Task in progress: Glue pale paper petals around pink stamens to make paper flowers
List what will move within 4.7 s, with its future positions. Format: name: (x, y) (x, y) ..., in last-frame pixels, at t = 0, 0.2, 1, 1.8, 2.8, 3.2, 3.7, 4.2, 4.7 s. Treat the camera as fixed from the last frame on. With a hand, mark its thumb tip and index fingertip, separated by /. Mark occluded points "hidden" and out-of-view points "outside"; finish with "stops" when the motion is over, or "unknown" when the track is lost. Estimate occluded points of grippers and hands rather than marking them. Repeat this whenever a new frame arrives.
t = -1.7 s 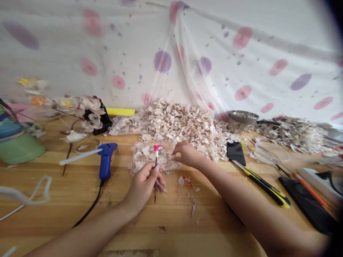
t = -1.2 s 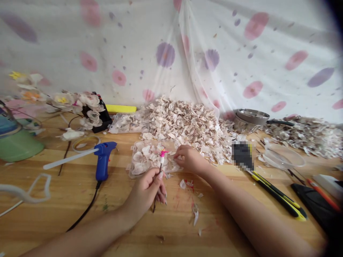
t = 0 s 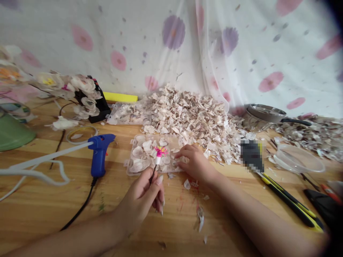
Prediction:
flower stem with pink stamens: (158, 162) (158, 162) (160, 163) (147, 154) (146, 156) (150, 157) (157, 161) (159, 165) (162, 168)
pale paper petal: hidden hidden hidden (171, 170) (166, 185) (165, 191) (168, 198) (171, 176) (173, 160)
left hand: (166, 177)/(158, 191) (167, 177)/(159, 191) (167, 177)/(158, 190) (161, 175)/(153, 178) (163, 185)/(151, 186) (164, 189)/(152, 187) (168, 194)/(165, 186) (162, 178)/(160, 196) (165, 180)/(162, 194)
right hand: (178, 163)/(175, 159) (179, 162)/(175, 162) (178, 161)/(174, 161) (171, 169)/(171, 166) (174, 186)/(164, 175) (175, 195)/(167, 187) (170, 201)/(171, 200) (172, 177)/(176, 175) (172, 158)/(178, 160)

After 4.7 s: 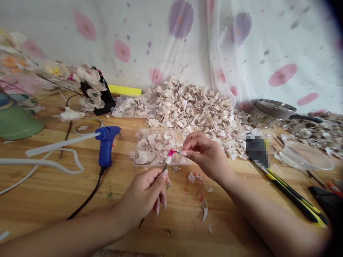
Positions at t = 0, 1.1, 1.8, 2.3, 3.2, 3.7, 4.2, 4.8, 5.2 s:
left hand: (171, 172)/(167, 185) (174, 174)/(169, 188) (173, 174)/(168, 188) (169, 172)/(166, 188) (171, 173)/(167, 188) (170, 176)/(168, 188) (169, 173)/(167, 188) (171, 177)/(168, 191) (168, 178)/(167, 192)
right hand: (179, 150)/(184, 153) (174, 152)/(178, 154) (184, 146)/(185, 144) (185, 162)/(175, 153) (184, 165)/(175, 156) stops

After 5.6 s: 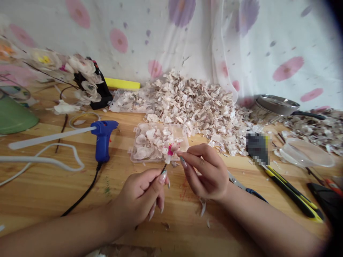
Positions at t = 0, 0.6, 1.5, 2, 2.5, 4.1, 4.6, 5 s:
flower stem with pink stamens: (168, 160) (168, 160) (168, 175) (170, 173) (164, 158) hidden (120, 195) (133, 199)
blue hot glue gun: (103, 138) (103, 138) (103, 138) (103, 138) (103, 138) hidden hidden outside
pale paper petal: (175, 151) (175, 151) (172, 186) (175, 183) (171, 149) hidden hidden hidden
left hand: (166, 174)/(166, 187) (167, 175)/(165, 188) (160, 173)/(168, 179) (163, 173)/(171, 177) (170, 173)/(167, 185) unknown
right hand: (185, 163)/(176, 155) (184, 162)/(176, 153) (182, 153)/(186, 158) (182, 154)/(181, 154) (187, 146)/(180, 144) unknown

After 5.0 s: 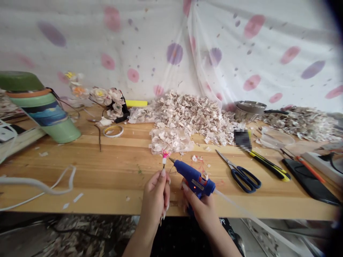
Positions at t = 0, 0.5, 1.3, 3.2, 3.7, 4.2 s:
flower stem with pink stamens: (164, 162) (168, 162) (168, 162) (119, 162) (129, 160) (141, 157)
blue hot glue gun: (195, 181) (196, 181) (196, 182) (181, 156) (129, 137) (129, 142)
left hand: (166, 167)/(169, 182) (170, 170)/(172, 186) (169, 170)/(172, 186) (122, 172)/(129, 182) unknown
right hand: (183, 183)/(182, 187) (183, 184)/(180, 188) (183, 186)/(180, 191) (169, 159)/(169, 164) (124, 142)/(129, 142) (138, 154)/(145, 140)

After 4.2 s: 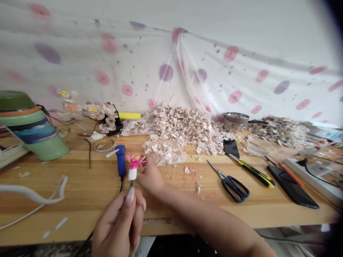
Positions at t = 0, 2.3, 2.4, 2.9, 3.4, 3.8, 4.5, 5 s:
flower stem with pink stamens: (132, 175) (169, 156) (168, 156) (169, 157) (166, 153) stops
pale paper petal: hidden hidden hidden hidden (179, 153) (176, 162) (175, 162) (177, 156)
left hand: (130, 188)/(139, 202) (169, 160)/(171, 172) (168, 160)/(170, 173) (168, 161)/(170, 173) (169, 158)/(168, 173) (175, 156)/(166, 166) stops
right hand: (130, 170)/(138, 155) (183, 154)/(180, 155) (185, 157)/(181, 158) (183, 157)/(182, 158) (180, 153)/(181, 154) (177, 162)/(178, 162) (177, 164)/(177, 163) (179, 156)/(180, 155)

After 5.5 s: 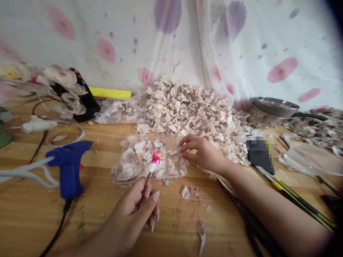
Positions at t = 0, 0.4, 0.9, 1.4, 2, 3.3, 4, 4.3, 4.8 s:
flower stem with pink stamens: (151, 168) (152, 170) (153, 170) (154, 169) (154, 169) (140, 160) (143, 161) (143, 161) (146, 163)
pale paper petal: hidden hidden hidden hidden hidden (164, 180) (180, 176) hidden hidden
left hand: (163, 189)/(147, 203) (161, 188)/(146, 203) (164, 189)/(148, 204) (164, 189)/(148, 202) (164, 189)/(147, 201) (156, 184)/(143, 191) (155, 184)/(146, 193) (154, 184)/(145, 193) (159, 187)/(144, 195)
right hand: (180, 154)/(179, 156) (185, 166)/(180, 169) (183, 169)/(179, 172) (178, 171)/(172, 170) (177, 168)/(174, 171) (172, 178)/(167, 181) (184, 176)/(179, 182) (179, 169)/(170, 169) (175, 170)/(171, 166)

